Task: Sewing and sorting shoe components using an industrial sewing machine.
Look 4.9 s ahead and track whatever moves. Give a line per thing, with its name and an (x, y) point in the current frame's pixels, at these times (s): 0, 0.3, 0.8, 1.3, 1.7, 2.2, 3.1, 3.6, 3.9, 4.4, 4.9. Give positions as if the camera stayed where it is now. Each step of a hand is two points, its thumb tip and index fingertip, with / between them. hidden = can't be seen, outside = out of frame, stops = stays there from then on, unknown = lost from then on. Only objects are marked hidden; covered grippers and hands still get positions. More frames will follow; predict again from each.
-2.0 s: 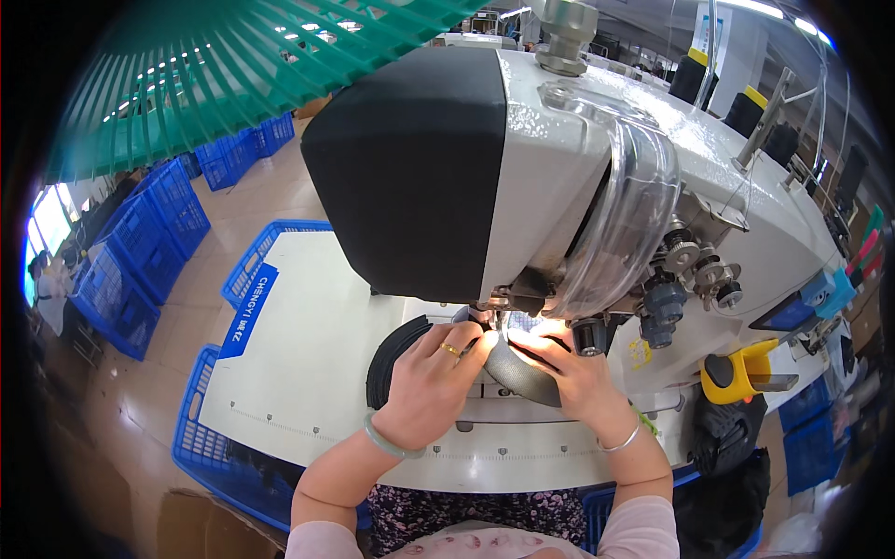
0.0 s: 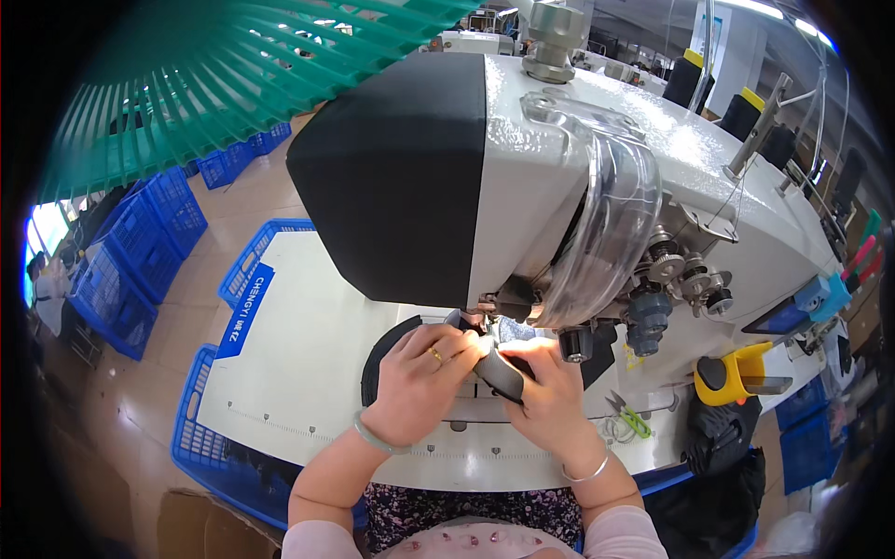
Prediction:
left hand: (466, 363)/(479, 346) (458, 366)/(480, 346) (460, 366)/(478, 340) (475, 341)/(479, 332) (460, 369)/(478, 351) stops
right hand: (507, 390)/(498, 361) (517, 390)/(509, 373) (511, 396)/(506, 375) (489, 379)/(487, 355) (510, 394)/(498, 370) (511, 396)/(502, 368) (503, 389)/(493, 356) (502, 387)/(498, 369) (515, 389)/(496, 361) stops

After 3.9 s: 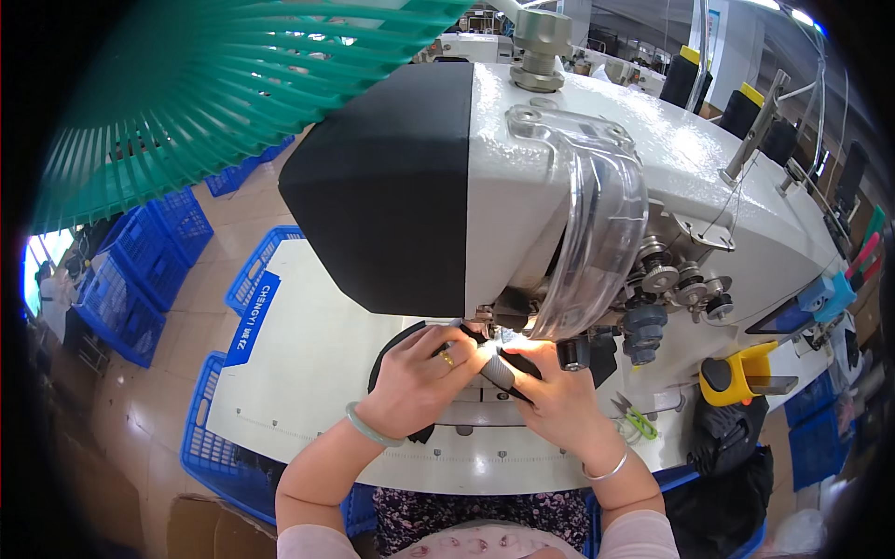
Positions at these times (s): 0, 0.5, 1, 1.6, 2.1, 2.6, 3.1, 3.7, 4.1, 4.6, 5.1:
black shoe upper with curved trim: (512, 366) (514, 359) (509, 360) (510, 357) (513, 355) (511, 369) (518, 376) (505, 382) (499, 385) (497, 378) (498, 378)
left hand: (462, 374)/(480, 355) (472, 370)/(483, 352) (467, 371)/(482, 353) (465, 371)/(482, 352) (464, 369)/(484, 353) (473, 363)/(480, 345) (473, 369)/(489, 354) (469, 360)/(476, 344) (461, 366)/(479, 351) (465, 348)/(476, 339) (461, 353)/(478, 342)
right hand: (521, 393)/(500, 366) (520, 387)/(506, 366) (525, 391)/(505, 365) (520, 391)/(507, 368) (507, 392)/(503, 370) (517, 385)/(526, 355) (513, 384)/(522, 356) (513, 384)/(511, 344) (508, 384)/(507, 343) (508, 381)/(511, 341) (512, 377)/(509, 337)

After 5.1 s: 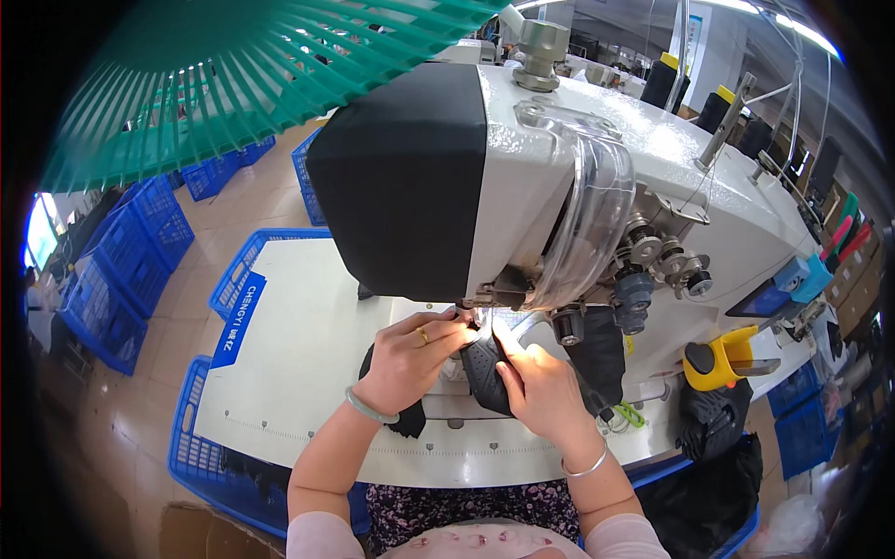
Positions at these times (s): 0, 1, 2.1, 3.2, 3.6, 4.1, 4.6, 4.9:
black shoe upper with curved trim: (488, 369) (515, 361) (494, 324) (409, 362) (468, 435) (474, 439) (472, 436) (466, 436)
left hand: (451, 345)/(467, 334) (461, 338)/(466, 328) (469, 359)/(477, 335) (375, 318)/(364, 317) (461, 386)/(463, 401) (468, 396)/(482, 402) (453, 383)/(466, 394) (449, 384)/(464, 397)
right hand: (501, 368)/(497, 329) (506, 323)/(509, 316) (515, 342)/(502, 309) (457, 365)/(445, 324) (485, 394)/(469, 395) (497, 373)/(489, 405) (487, 373)/(475, 398) (482, 377)/(478, 397)

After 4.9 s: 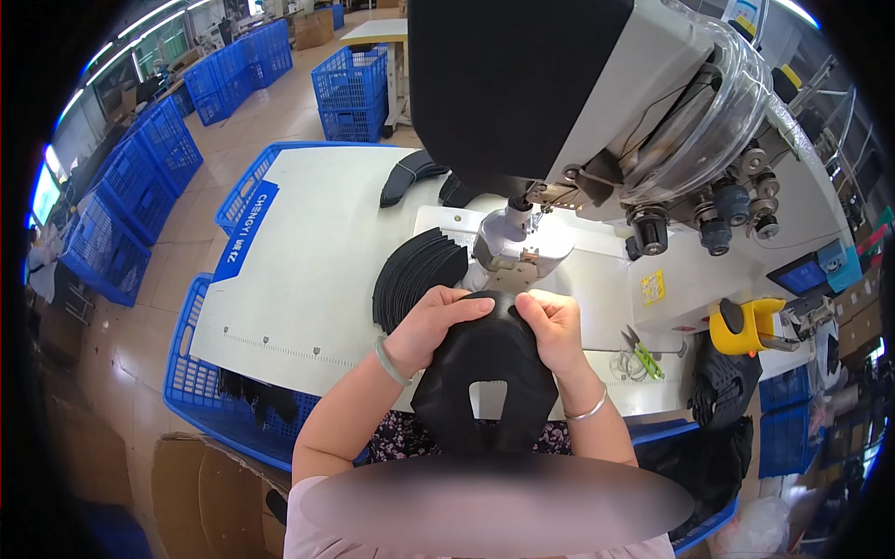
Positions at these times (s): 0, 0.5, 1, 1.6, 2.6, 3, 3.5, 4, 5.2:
black shoe upper with curved trim: (487, 363) (303, 260) stops
black shoe upper: hidden (722, 374) (721, 381) (701, 392) (539, 278) (539, 280) (549, 286) stops
curved black trim strip: hidden hidden hidden (414, 285) (430, 308) (464, 303) (474, 297) (477, 292) (466, 299)
left hand: (481, 302)/(495, 317) (302, 231)/(291, 217) (320, 245)/(311, 196) (443, 297)/(450, 248) (447, 289)/(468, 245) (489, 296)/(512, 266) (496, 293)/(519, 265) (499, 287)/(520, 262) (486, 295)/(510, 269)
right hand: (515, 298)/(507, 319) (644, 371)/(644, 365) (717, 411)/(733, 400) (731, 406)/(734, 396) (555, 311)/(542, 286) (557, 313)/(534, 281) (556, 314)/(539, 279) (571, 308)/(544, 270) (568, 296)/(545, 261)

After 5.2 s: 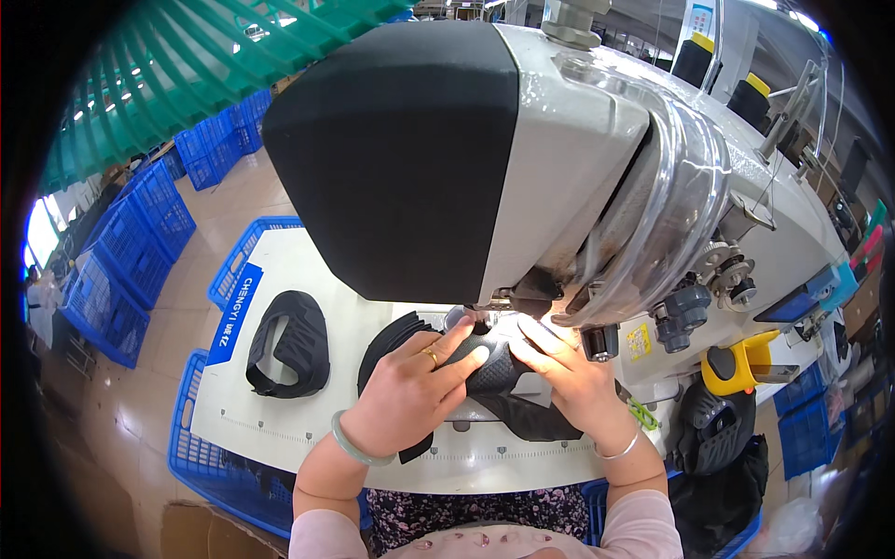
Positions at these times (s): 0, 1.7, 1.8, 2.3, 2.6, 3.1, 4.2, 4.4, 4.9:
black shoe upper: (512, 377) (520, 375) (522, 367) (534, 354) (530, 343) (525, 340) (523, 336) (531, 337) (528, 342)
curved black trim strip: (439, 389) (450, 385) (460, 388) (486, 394) (499, 388) (507, 372) (515, 376) (522, 372) (517, 367)
left hand: (460, 382)/(479, 356) (457, 367)/(480, 336) (465, 374)/(485, 339) (437, 380)/(477, 357) (445, 383)/(483, 356) (460, 367)/(483, 342) (461, 367)/(488, 341) (462, 359)/(492, 338) (468, 360)/(485, 340)
right hand: (545, 371)/(516, 341) (530, 383)/(521, 328) (539, 375)/(525, 327) (555, 351)/(535, 321) (548, 365)/(529, 316) (533, 375)/(516, 356) (521, 379)/(514, 358) (526, 370)/(514, 352) (544, 374)/(511, 346)

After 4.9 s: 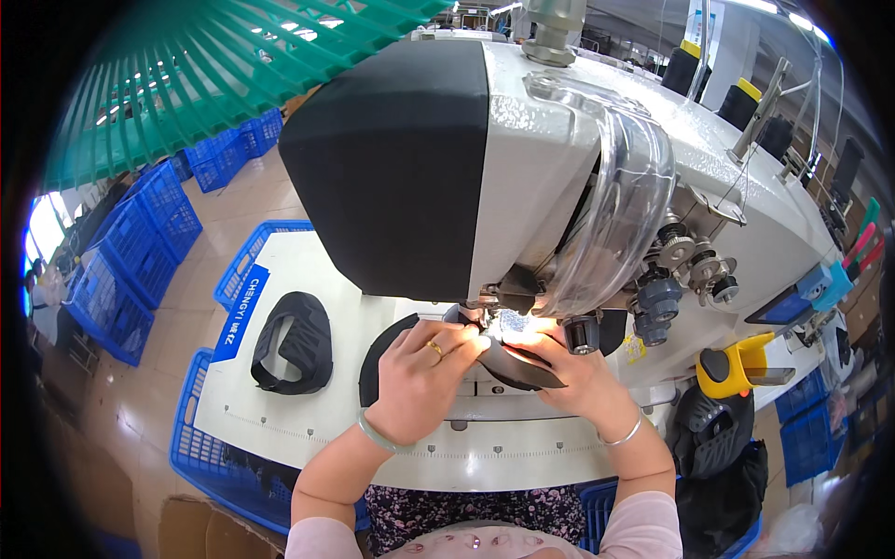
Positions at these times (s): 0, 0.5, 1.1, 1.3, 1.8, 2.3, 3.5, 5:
right hand: (539, 376)/(507, 347) (521, 390)/(508, 339) (519, 386)/(500, 354) (518, 389)/(500, 351) (514, 393)/(499, 356) (499, 378)/(491, 356) (500, 389)/(498, 365) (500, 375)/(497, 359)

